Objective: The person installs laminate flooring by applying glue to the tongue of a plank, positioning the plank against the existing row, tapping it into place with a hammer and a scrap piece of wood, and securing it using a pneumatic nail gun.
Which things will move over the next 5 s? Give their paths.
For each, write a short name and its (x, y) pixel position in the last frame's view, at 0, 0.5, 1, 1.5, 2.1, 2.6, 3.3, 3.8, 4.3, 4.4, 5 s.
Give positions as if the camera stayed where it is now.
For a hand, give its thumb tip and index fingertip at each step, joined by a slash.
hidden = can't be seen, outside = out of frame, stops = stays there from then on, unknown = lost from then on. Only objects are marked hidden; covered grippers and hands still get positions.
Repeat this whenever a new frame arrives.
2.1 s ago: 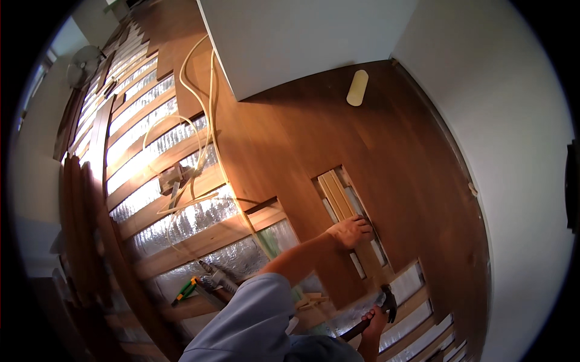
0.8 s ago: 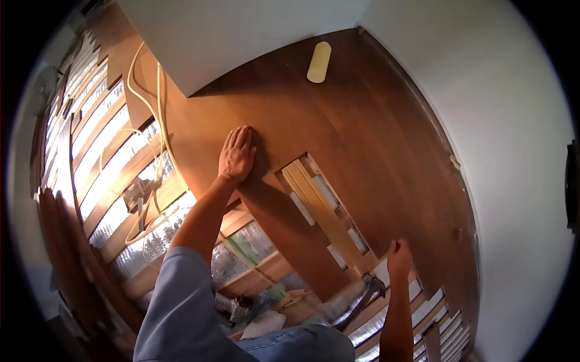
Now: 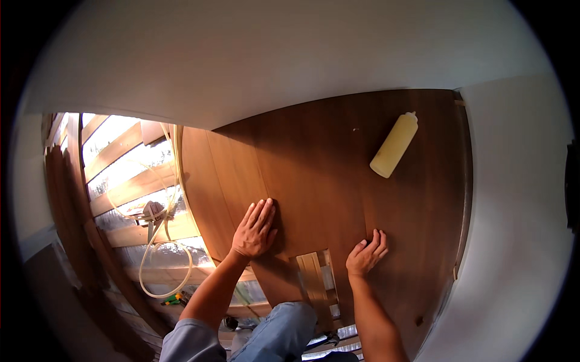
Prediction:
light scrap wood strip: (314, 290) (314, 290) (314, 290) (314, 290) (314, 290) (314, 290) (322, 294) (323, 336) (321, 350) (318, 350) (312, 361)
left hand: (274, 229)/(273, 205) (272, 233)/(274, 212) (272, 231)/(273, 211) (264, 224)/(265, 203) (270, 232)/(261, 218) (313, 293)/(299, 289) (334, 299)/(314, 297) (336, 341)/(316, 342) (334, 348)/(319, 353) (331, 348)/(317, 354) (320, 352)/(309, 359)
right hand: (367, 241)/(377, 230) (366, 242)/(377, 231) (367, 242)/(378, 231) (330, 190)/(325, 171) (323, 186)/(317, 163) (326, 182)/(319, 160) (319, 176)/(313, 157) (316, 181)/(311, 162) (320, 247)/(308, 245) (316, 255)/(300, 250) (331, 285)/(323, 282)

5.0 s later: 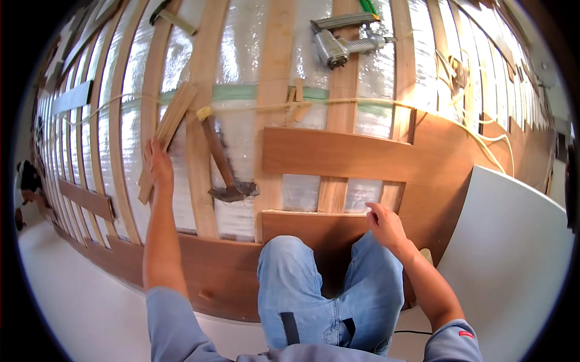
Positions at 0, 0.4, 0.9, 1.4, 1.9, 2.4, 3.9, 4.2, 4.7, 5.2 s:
pneumatic nail gun: (344, 42) (344, 42) (371, 65) (400, 98) (430, 140) (429, 202) (427, 196) (429, 193) stops
left hand: (168, 151)/(160, 133) (247, 174)/(239, 162) (295, 196)/(296, 185) (297, 198)/(297, 185) (296, 196)/(296, 185) (294, 192)/(295, 183) stops
right hand: (371, 214)/(369, 204) (363, 196)/(359, 192) (387, 65)/(376, 33) (346, 51)/(327, 26) (432, 157)/(429, 139) (431, 215)/(435, 210) (433, 206)/(437, 200) (436, 202)/(440, 197) (436, 196)/(439, 191) (445, 207)/(435, 173)

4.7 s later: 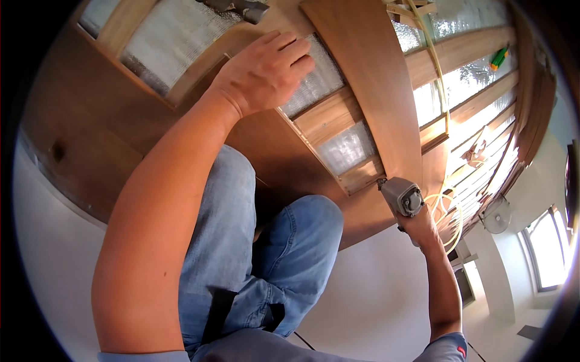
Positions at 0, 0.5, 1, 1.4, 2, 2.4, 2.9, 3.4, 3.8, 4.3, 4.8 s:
pneumatic nail gun: (402, 200) (413, 208) (478, 86) stops
left hand: (292, 72)/(303, 66) (290, 72)/(305, 64) (279, 75)/(299, 63) (273, 75)/(294, 63) (270, 63)/(287, 56) (270, 65)/(288, 58) (270, 64)/(289, 56) (276, 78)/(298, 67) (300, 85)/(316, 70) (266, 95)/(277, 77) (168, 20)/(166, 0)
right hand: (399, 213)/(402, 210) (409, 233)/(424, 198) (467, 96)/(489, 86) (469, 96)/(484, 88) (340, 187)/(359, 177) (343, 184)/(347, 175) (336, 178)/(345, 173) (338, 149)/(337, 151) (328, 198)/(327, 191) (373, 161)/(369, 158) (422, 125)/(423, 124)

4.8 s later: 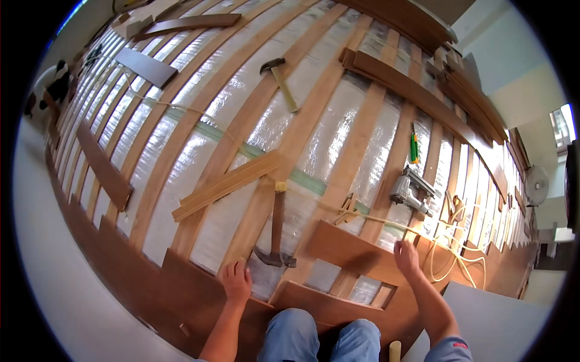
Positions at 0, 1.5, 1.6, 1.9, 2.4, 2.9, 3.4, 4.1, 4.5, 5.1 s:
claw hammer: (277, 228) (255, 227) (260, 228) (317, 199) (386, 199) (418, 275) (417, 262) outside hidden hidden
yellow glue bottle: (395, 351) (395, 346) (395, 351) (378, 356) outside (385, 355) (378, 304) outside outside hidden
pneumatic nail gun: (412, 193) (412, 193) (412, 193) (412, 193) (412, 193) (412, 193) (412, 193) (414, 203) (481, 254) hidden
left hand: (249, 270)/(242, 260) (258, 244)/(245, 225) (258, 241)/(246, 224) (308, 209)/(303, 202) (373, 206)/(366, 205) (395, 290)/(387, 285) (406, 292)/(388, 300) outside unknown
right hand: (395, 247)/(398, 244) (404, 347)/(411, 339) (405, 352)/(413, 345) (382, 360)/(392, 353) (376, 360)/(385, 352) (410, 333)/(392, 340) (397, 269)/(372, 282) (411, 217)/(411, 211) (473, 266)/(477, 265) unknown

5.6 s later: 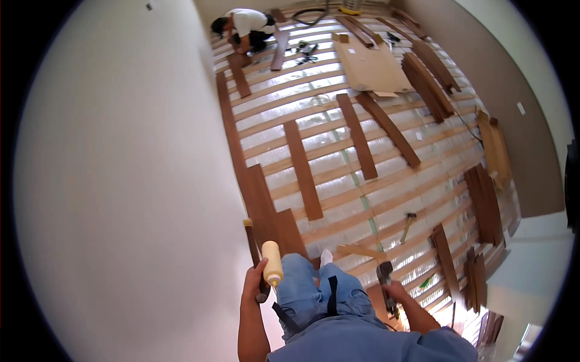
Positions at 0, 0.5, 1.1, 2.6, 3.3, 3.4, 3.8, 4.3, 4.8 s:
claw hammer: (256, 258) (229, 183) (240, 113) (287, 106) (284, 109) stops
yellow glue bottle: (272, 262) (239, 173) (250, 110) (277, 92) (259, 98) (259, 98) (259, 98) (259, 98) (283, 111)
pneumatic nail gun: (387, 285) (364, 229) (335, 178) (331, 150) stops
brown laminate plank: (303, 170) (303, 170) (303, 170) (303, 170) (303, 170) (303, 170) (303, 170) (300, 153) (303, 157)
left hand: (265, 258)/(271, 266) (239, 184)/(242, 197) (247, 115)/(247, 125) (290, 104)/(293, 111) (284, 111)/(283, 109) (284, 111)/(284, 109) (274, 119)/(276, 117) (275, 130)/(279, 126) (291, 126)/(297, 118)
right hand: (383, 286)/(385, 292) (361, 228)/(363, 236) (330, 173)/(332, 184) (303, 134)/(306, 127) (303, 144)/(304, 141) (306, 148)/(307, 144) (312, 176)/(316, 174) stops

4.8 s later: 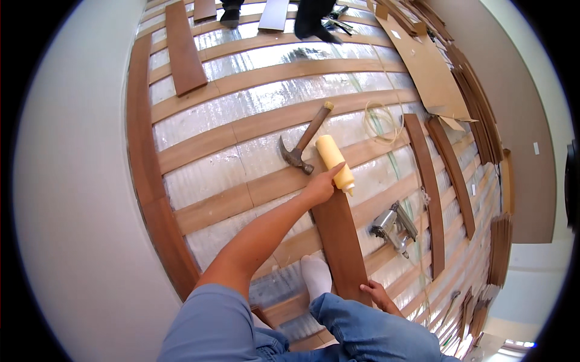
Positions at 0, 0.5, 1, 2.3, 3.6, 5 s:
yellow glue bottle: (334, 163) (356, 151) stops
brown laminate plank: (343, 249) (360, 230) (322, 126) (194, 183) (209, 222) (215, 223)
left hand: (327, 186)/(342, 164) (323, 150)/(326, 130) (309, 216)/(316, 194) (184, 196)/(180, 187) (199, 259)/(180, 236) unknown
right hand: (361, 287)/(361, 285) (380, 292)/(382, 292) (358, 151)/(349, 150) (199, 160)/(197, 170) (189, 176)/(193, 177) (195, 172)/(198, 171)

